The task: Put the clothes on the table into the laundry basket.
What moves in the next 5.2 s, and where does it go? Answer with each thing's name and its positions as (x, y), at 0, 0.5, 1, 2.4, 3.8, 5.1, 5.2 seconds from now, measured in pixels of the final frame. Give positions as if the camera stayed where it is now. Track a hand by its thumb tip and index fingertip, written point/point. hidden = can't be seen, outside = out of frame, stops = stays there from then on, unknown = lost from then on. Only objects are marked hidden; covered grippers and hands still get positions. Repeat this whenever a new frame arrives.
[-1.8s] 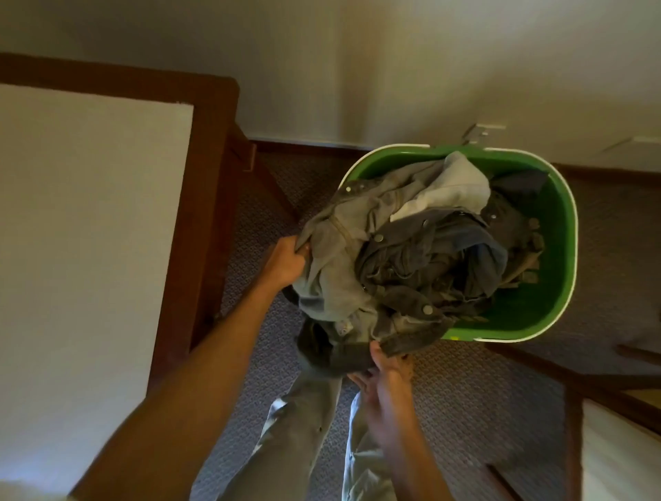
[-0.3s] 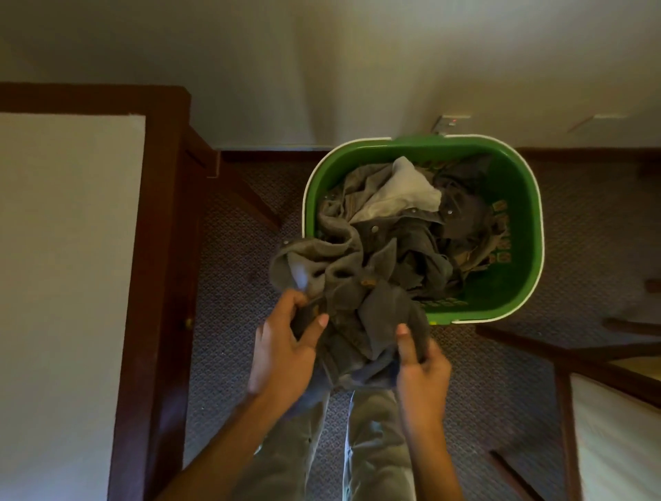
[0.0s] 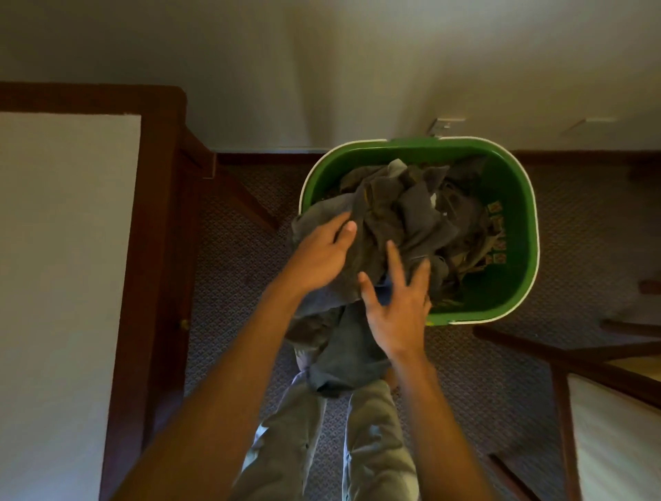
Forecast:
bundle of dark grey clothes: (377, 258) (380, 256) (410, 247) (451, 222) (399, 227) (387, 241) (388, 243)
left hand: (358, 220)/(358, 210) (314, 314)/(300, 298) (366, 249)/(351, 210) (400, 209)/(374, 194) (403, 211)/(385, 183) (384, 234)/(343, 244) (383, 238)/(344, 246)
right hand: (363, 275)/(393, 241) (412, 345)/(421, 338) (467, 291)/(483, 275) (539, 233)/(538, 209) (404, 213)/(415, 188) (393, 253)/(430, 246) (390, 251)/(423, 246)

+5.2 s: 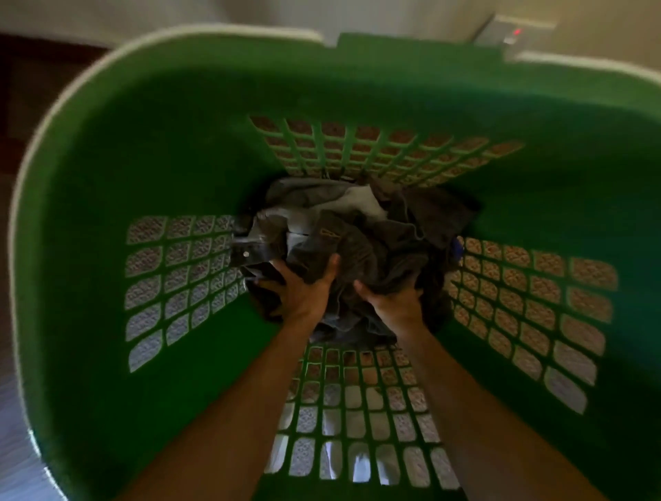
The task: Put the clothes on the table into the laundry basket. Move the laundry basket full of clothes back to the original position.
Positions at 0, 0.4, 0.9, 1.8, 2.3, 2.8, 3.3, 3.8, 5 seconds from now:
green laundry basket with white handles: (356, 284) (356, 284) (356, 284) (356, 284) (364, 302) (371, 351) (369, 354) (365, 353) (375, 342)
bundle of dark grey clothes: (349, 258) (353, 270) (352, 257) (364, 308) (364, 308) (364, 308) (364, 308) (364, 308) (370, 291)
left hand: (338, 256)/(271, 256) (331, 229)/(237, 226) (375, 213)/(308, 181) (114, 411)/(23, 365) outside unknown
right hand: (348, 279)/(410, 265) (387, 245)/(464, 208) (366, 225)/(431, 192) outside outside unknown

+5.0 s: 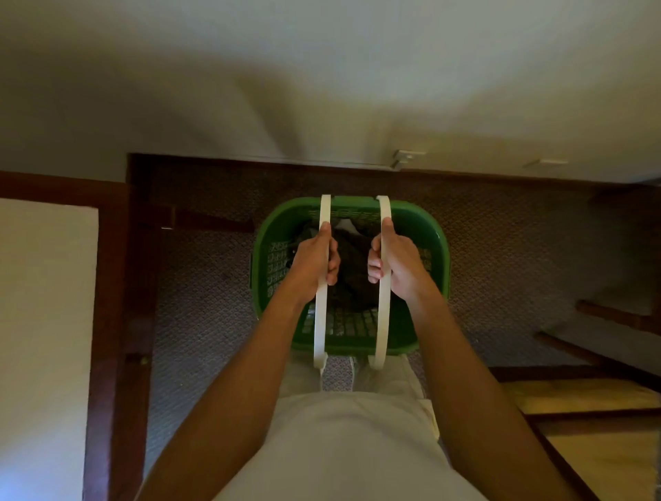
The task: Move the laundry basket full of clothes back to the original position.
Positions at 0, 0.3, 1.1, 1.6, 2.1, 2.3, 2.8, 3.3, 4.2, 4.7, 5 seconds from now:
green laundry basket with white handles: (350, 276) (349, 276) (328, 323) (314, 354) (309, 377) (301, 425) outside outside outside outside outside
bundle of dark grey clothes: (351, 267) (351, 265) (346, 273) (347, 293) (317, 306) (308, 338) (297, 498) outside outside outside outside
left hand: (328, 225)/(335, 251) (325, 219)/(328, 243) (303, 272)/(314, 326) (268, 281)/(276, 345) (235, 401)/(281, 409) (230, 483)/(273, 472) outside outside outside outside outside
right hand: (386, 221)/(374, 249) (390, 217)/(381, 244) (399, 235)/(389, 295) (369, 273)/(370, 345) (295, 305)/(342, 361) (260, 358)/(319, 404) outside outside outside outside outside

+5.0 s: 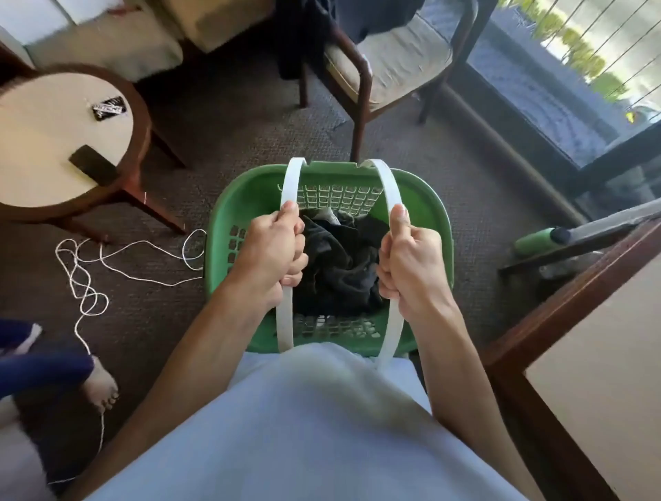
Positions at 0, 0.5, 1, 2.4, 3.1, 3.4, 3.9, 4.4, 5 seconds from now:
green laundry basket with white handles: (329, 259) (371, 101) (391, 16) (625, 56) (569, 161) (547, 194) (504, 232) (498, 231) (495, 220)
bundle of dark grey clothes: (337, 264) (361, 182) (390, 145) (503, 183) (474, 231) (469, 249) (448, 258) stops
left hand: (291, 202)/(296, 232) (344, 54)/(344, 74) outside (659, 66)/(643, 51) (611, 178)/(601, 160) (587, 202)/(577, 190) (575, 206)/(565, 210) (566, 206)/(545, 202) (554, 182)/(552, 182)
right hand: (400, 205)/(394, 248) (440, 63)/(417, 100) (471, 26)/(441, 47) (638, 113)/(607, 87) (563, 216)/(545, 199) (534, 243)/(520, 233) (463, 295)/(450, 299) (465, 289)/(446, 294) (424, 240)/(419, 254)

